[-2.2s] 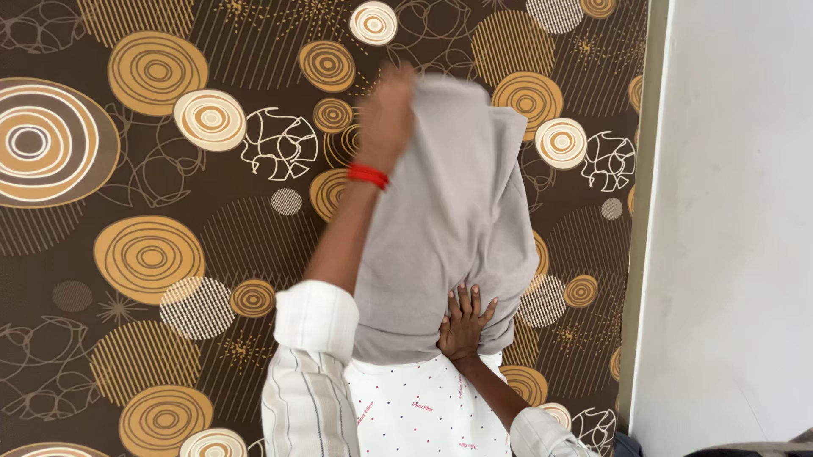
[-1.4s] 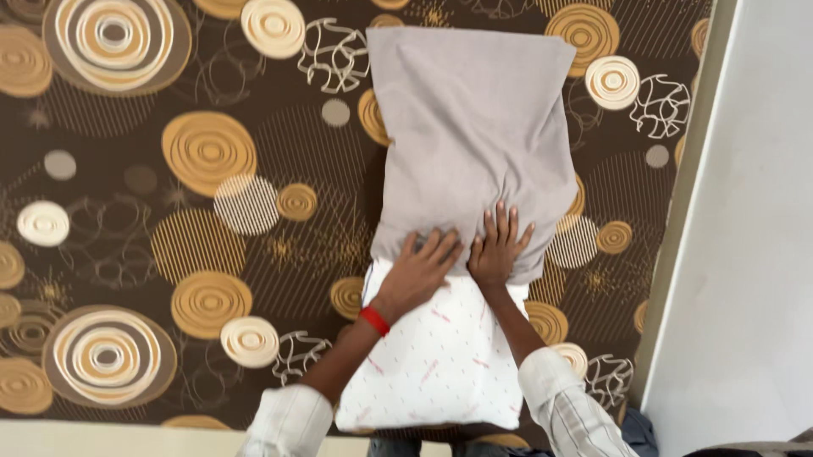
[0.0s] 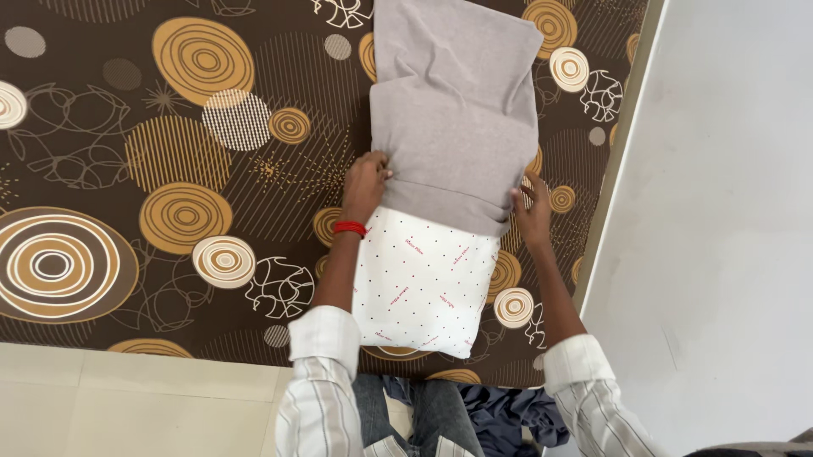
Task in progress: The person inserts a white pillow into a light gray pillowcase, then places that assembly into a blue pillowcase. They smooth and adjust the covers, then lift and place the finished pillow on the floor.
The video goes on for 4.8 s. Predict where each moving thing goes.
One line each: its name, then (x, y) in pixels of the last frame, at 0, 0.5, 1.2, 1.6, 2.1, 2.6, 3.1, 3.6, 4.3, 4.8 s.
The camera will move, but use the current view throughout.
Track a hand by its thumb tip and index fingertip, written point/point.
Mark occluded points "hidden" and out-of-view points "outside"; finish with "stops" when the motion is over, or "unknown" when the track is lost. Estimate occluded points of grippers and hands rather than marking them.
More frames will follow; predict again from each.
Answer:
light gray pillowcase: (451, 121) (456, 120) (451, 122) (456, 129) (457, 141) (454, 154) (450, 165) (457, 168) (447, 170) (410, 31)
white dotted pillow: (423, 279) (425, 280) (423, 281) (418, 284) (420, 289) (422, 299) (417, 305) (423, 306) (414, 307) (367, 215)
left hand: (385, 174)/(384, 160) (399, 166)/(399, 147) (382, 174)/(395, 159) (376, 192)/(386, 183) (383, 164)/(377, 153) (370, 182)/(368, 183) (361, 195)/(364, 182) (408, 187)/(420, 181) (385, 225)/(359, 204) (493, 211)/(503, 171)
right hand: (510, 194)/(521, 177) (508, 212)/(508, 208) (510, 179)/(510, 173) (512, 203)/(511, 201) (528, 190)/(532, 182) (522, 206)/(524, 209) (523, 210)/(530, 200) (509, 212)/(511, 214) (489, 239)/(509, 223) (463, 199)/(465, 191)

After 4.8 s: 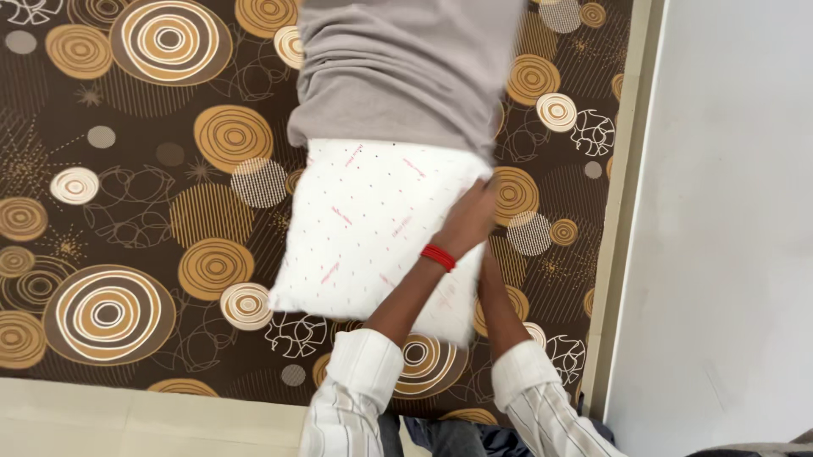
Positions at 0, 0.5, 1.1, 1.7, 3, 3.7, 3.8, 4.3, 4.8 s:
light gray pillowcase: (406, 63) (392, 60) (379, 55) (381, 77) (397, 86) (396, 93) (393, 93) (408, 88) (407, 107)
white dotted pillow: (375, 228) (372, 206) (368, 212) (375, 225) (406, 240) (404, 239) (402, 239) (417, 235) (409, 251)
left hand: (488, 217)/(495, 180) (369, 168)/(384, 140) (380, 131)/(384, 120) (319, 162)/(312, 132) (339, 170)/(347, 157) (337, 174)/(341, 164) (347, 173)/(349, 157) (367, 162)/(368, 145) (333, 197)/(346, 180)
right hand: (466, 213)/(469, 206) (442, 172)/(455, 154) (426, 133)/(422, 105) (464, 152)/(467, 141) (464, 152)/(465, 148) (465, 158)/(469, 146) (451, 170)/(462, 148) (486, 176)/(485, 152) (480, 200)/(480, 183)

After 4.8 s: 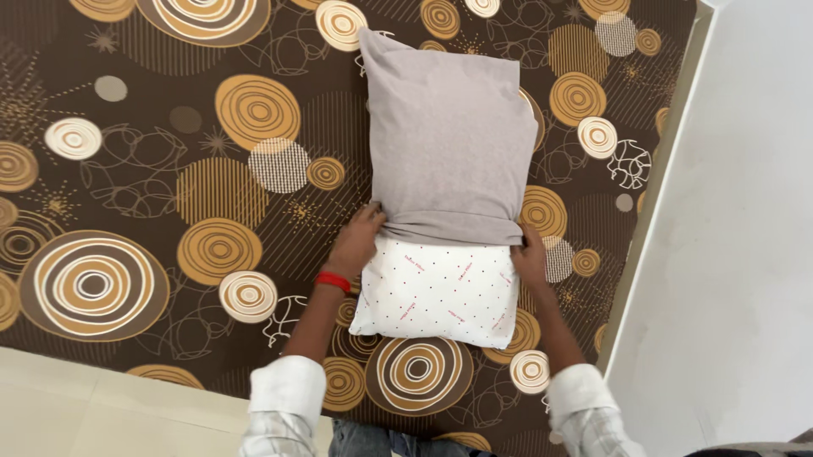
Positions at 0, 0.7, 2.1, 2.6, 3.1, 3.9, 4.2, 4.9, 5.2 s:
light gray pillowcase: (448, 146) (440, 145) (438, 155) (449, 157) (445, 158) (446, 161) (454, 160) stops
left hand: (369, 231)/(383, 214) (384, 203)/(390, 199) (380, 195)/(385, 180) (378, 198)/(388, 183) (383, 193)/(381, 172) (374, 205)/(383, 199) (387, 175)/(392, 172) (384, 180)/(389, 176) (377, 189)/(385, 180)
right hand: (511, 241)/(511, 224) (496, 181)/(501, 170) (503, 199)/(505, 181) (512, 205)/(515, 203) (505, 193)/(507, 187) (509, 188)/(513, 173) (512, 202)/(511, 196) (509, 215)/(512, 209) (514, 207)/(516, 197)

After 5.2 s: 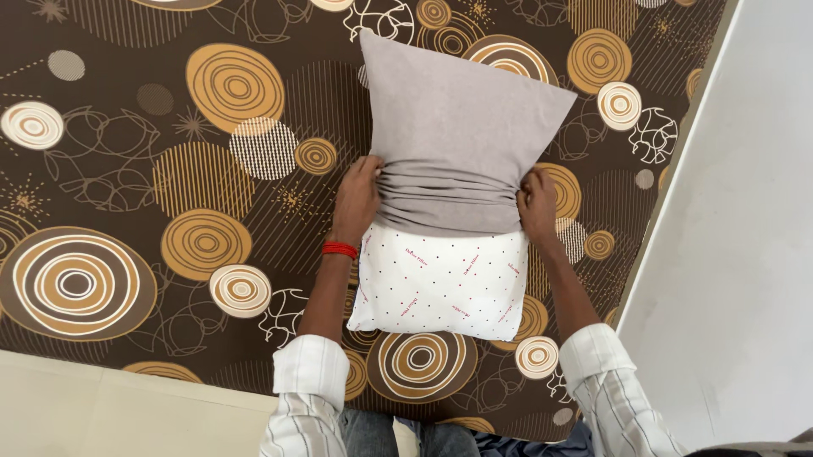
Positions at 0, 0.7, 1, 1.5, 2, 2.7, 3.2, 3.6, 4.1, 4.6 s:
light gray pillowcase: (457, 142) (459, 135) (459, 132) (458, 131) (464, 139) (491, 126) (484, 283) (484, 360) (546, 378) outside
white dotted pillow: (441, 282) (447, 281) (448, 276) (453, 273) (444, 289) (485, 271) (692, 196) outside outside outside
left hand: (373, 175)/(380, 164) (445, 229)/(456, 200) (378, 202)/(378, 179) (389, 197)/(376, 171) (367, 223)/(369, 186) (378, 182)/(371, 161) (388, 154)/(398, 123) (438, 316)/(439, 259) (519, 283)/(542, 250) outside
right hand: (521, 190)/(525, 178) (472, 226)/(471, 193) (521, 206)/(538, 185) (528, 198)/(524, 191) (514, 232)/(521, 218) (614, 235)/(593, 223) (742, 216)/(710, 196) (769, 267)/(740, 253) outside outside

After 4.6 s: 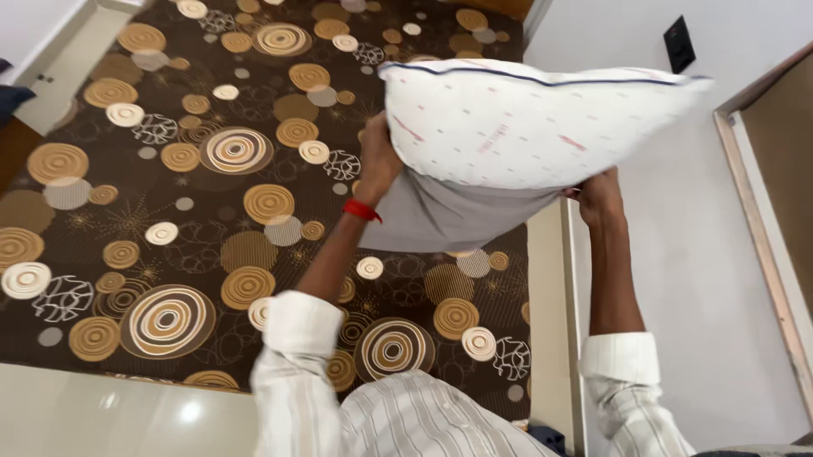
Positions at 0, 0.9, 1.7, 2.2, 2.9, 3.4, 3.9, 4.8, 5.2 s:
light gray pillowcase: (455, 213) (462, 220) (470, 200) (458, 194) (449, 218) (452, 221) (450, 221) (442, 234) (448, 230)
white dotted pillow: (521, 122) (513, 135) (511, 137) (496, 148) (418, 177) (404, 190) (528, 191) (531, 212) (525, 221)
left hand: (417, 129)/(415, 110) (430, 126)/(424, 111) (405, 115)/(408, 101) (392, 123)/(390, 116) (396, 168)/(394, 165) (384, 191)/(394, 172) (390, 181)/(391, 169) (399, 184)/(399, 174) (404, 188)/(404, 177)
right hand: (578, 152)/(565, 153) (582, 155)/(575, 149) (584, 156)/(573, 152) (588, 172)/(576, 157) (552, 191)/(545, 187) (553, 185)/(554, 192) (549, 185)/(557, 176) (432, 199)/(432, 188) (452, 172)/(448, 160)

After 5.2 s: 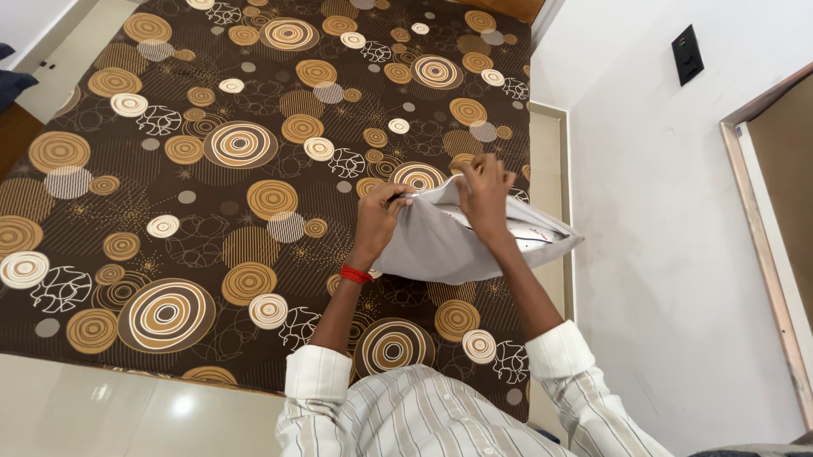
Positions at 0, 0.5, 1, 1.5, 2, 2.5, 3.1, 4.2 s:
light gray pillowcase: (451, 241) (437, 252) (437, 248) (437, 249) (439, 252) (438, 248) (448, 243) (448, 238)
left hand: (409, 198)/(410, 187) (407, 196)/(409, 183) (408, 198)/(411, 183) (411, 200)/(412, 185) (417, 204)/(415, 194) (415, 199)/(415, 191) (410, 196)/(408, 190) (388, 192)/(386, 185)
right hand: (458, 184)/(454, 172) (414, 201)/(419, 191) (424, 195)/(425, 193) (425, 198)/(424, 190) (426, 198)/(436, 186) (431, 197)/(451, 190) (458, 202)/(477, 199) (507, 213)/(527, 208)

